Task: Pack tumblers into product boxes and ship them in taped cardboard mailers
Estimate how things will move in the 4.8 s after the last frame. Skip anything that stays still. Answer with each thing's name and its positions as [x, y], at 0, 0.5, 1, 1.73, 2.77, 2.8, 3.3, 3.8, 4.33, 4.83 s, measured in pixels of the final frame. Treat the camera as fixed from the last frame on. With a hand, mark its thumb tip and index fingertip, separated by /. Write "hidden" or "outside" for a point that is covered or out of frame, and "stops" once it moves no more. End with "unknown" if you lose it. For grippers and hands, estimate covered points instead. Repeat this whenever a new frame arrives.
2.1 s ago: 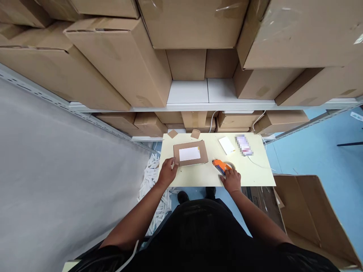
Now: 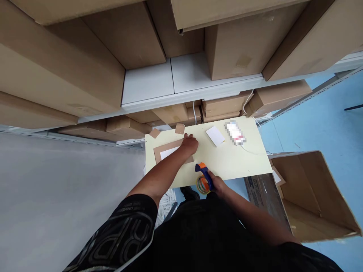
small brown cardboard mailer box: [172, 153] [174, 155] [177, 163] [180, 159] [180, 160] [179, 161] [175, 160] [175, 158] [169, 161] [171, 156]
orange and blue tape dispenser: [204, 178] [202, 180] [200, 159] [203, 186] [204, 180] [204, 177] [200, 154] [200, 180] [200, 156] [204, 162]
left hand: [193, 152]/[195, 150] [171, 146]/[172, 138] [174, 185]/[175, 165] [190, 176]/[179, 158] [192, 172]/[182, 155] [192, 172]/[182, 155] [185, 178]/[178, 160] [190, 175]/[179, 158] [177, 173]/[175, 159] [183, 177]/[175, 159]
right hand: [208, 169]/[205, 178] [205, 172]/[200, 179] [200, 153]/[197, 158] [206, 178]/[198, 184] [208, 173]/[200, 176] [207, 171]/[199, 173] [200, 147]/[198, 152] [203, 174]/[197, 177] [199, 149]/[198, 154] unknown

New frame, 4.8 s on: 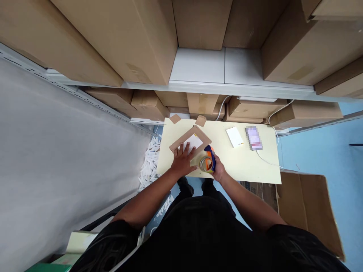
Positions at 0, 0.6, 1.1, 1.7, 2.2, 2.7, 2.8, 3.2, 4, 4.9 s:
small brown cardboard mailer box: [191, 144] [192, 144] [192, 145] [192, 152] [193, 152] [194, 154] [194, 156] [195, 149] [193, 147] [193, 147]
orange and blue tape dispenser: [217, 158] [220, 167] [218, 174] [223, 57] [224, 62] stops
left hand: [197, 166]/[194, 147] [191, 162]/[194, 150] [184, 162]/[193, 152] [182, 167]/[191, 157] [179, 167]/[173, 153] [177, 168]/[178, 159] [177, 166]/[178, 156] [179, 156]/[177, 144] [172, 160]/[173, 154] [175, 169]/[176, 164]

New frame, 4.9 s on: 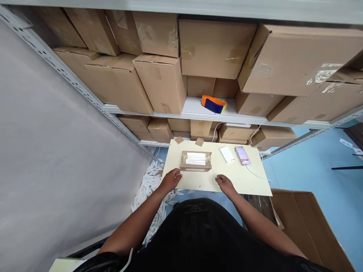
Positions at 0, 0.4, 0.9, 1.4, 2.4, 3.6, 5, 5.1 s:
white shipping label: [227, 154] [227, 154] [227, 154] [227, 150] [221, 144] [203, 145] [200, 164] [200, 164]
left hand: [181, 174]/[181, 172] [208, 164]/[209, 163] [233, 159]/[231, 157] [230, 156]/[228, 157] [218, 140]/[216, 143] [207, 151]/[208, 148] [185, 163]/[186, 167] [186, 164]/[186, 167]
right hand: [216, 178]/[216, 178] [223, 179]/[221, 180] [237, 184]/[234, 186] [238, 180]/[235, 182] [225, 151]/[226, 145] [208, 150]/[205, 149] [206, 161]/[206, 162] [206, 161]/[205, 163]

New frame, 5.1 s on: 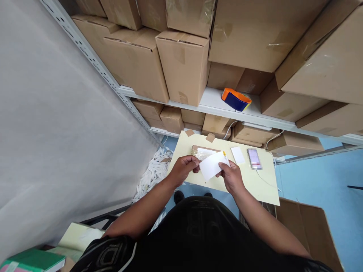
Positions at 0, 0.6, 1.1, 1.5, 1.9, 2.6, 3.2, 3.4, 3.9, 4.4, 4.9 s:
white shipping label: [214, 165] [214, 165] [217, 165] [216, 167] [219, 167] [220, 168] [203, 165] [202, 167] [194, 165] [206, 161] [198, 159]
left hand: [199, 163]/[199, 166] [199, 164]/[198, 168] [201, 162]/[199, 166] [201, 163]/[200, 167] [199, 169]/[199, 171] [199, 171]/[199, 173] [200, 166]/[200, 168] [200, 167]/[199, 169] [170, 169]/[171, 169] unknown
right hand: [219, 162]/[218, 163] [219, 162]/[219, 163] [216, 166]/[216, 157] [214, 167]/[215, 159] [220, 166]/[223, 158] [219, 168]/[222, 161] [204, 170]/[204, 168] [203, 167]/[201, 170] [209, 161]/[207, 164] [212, 161]/[210, 163] [215, 167]/[212, 166]

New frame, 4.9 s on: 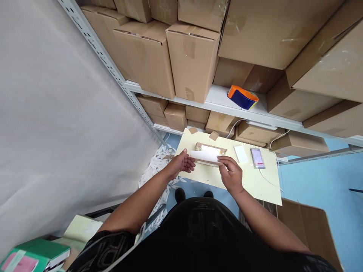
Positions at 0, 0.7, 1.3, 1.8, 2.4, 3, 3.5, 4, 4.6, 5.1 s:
small brown cardboard mailer box: [210, 154] [210, 154] [210, 153] [209, 153] [212, 153] [245, 147] [295, 176] outside [329, 240] hidden
white shipping label: [204, 156] [213, 157] [209, 152] [208, 153] [211, 153] [243, 146] [293, 174] outside [329, 240] hidden
left hand: [187, 150]/[192, 161] [204, 154]/[202, 159] [201, 150]/[201, 148] [198, 149]/[194, 145] [202, 151]/[200, 150] [236, 143]/[233, 139] [287, 162]/[283, 158] outside/[355, 215] [357, 216]/[344, 211] [289, 166]/[283, 168]
right hand: [221, 164]/[218, 162] [225, 160]/[224, 165] [219, 154]/[219, 157] [220, 154]/[225, 153] [228, 157]/[224, 156] [269, 156]/[260, 154] [327, 201]/[308, 193] outside outside/[359, 269] unknown

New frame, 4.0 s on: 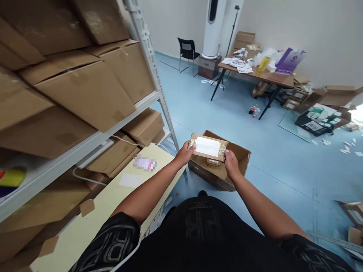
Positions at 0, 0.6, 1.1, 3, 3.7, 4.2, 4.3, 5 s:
small brown cardboard mailer box: [208, 147] [208, 161] hidden hidden hidden hidden hidden hidden
white shipping label: [208, 147] [208, 161] hidden hidden hidden hidden hidden hidden
left hand: [194, 145]/[193, 141] [192, 143]/[192, 143] [140, 168]/[146, 168] unknown

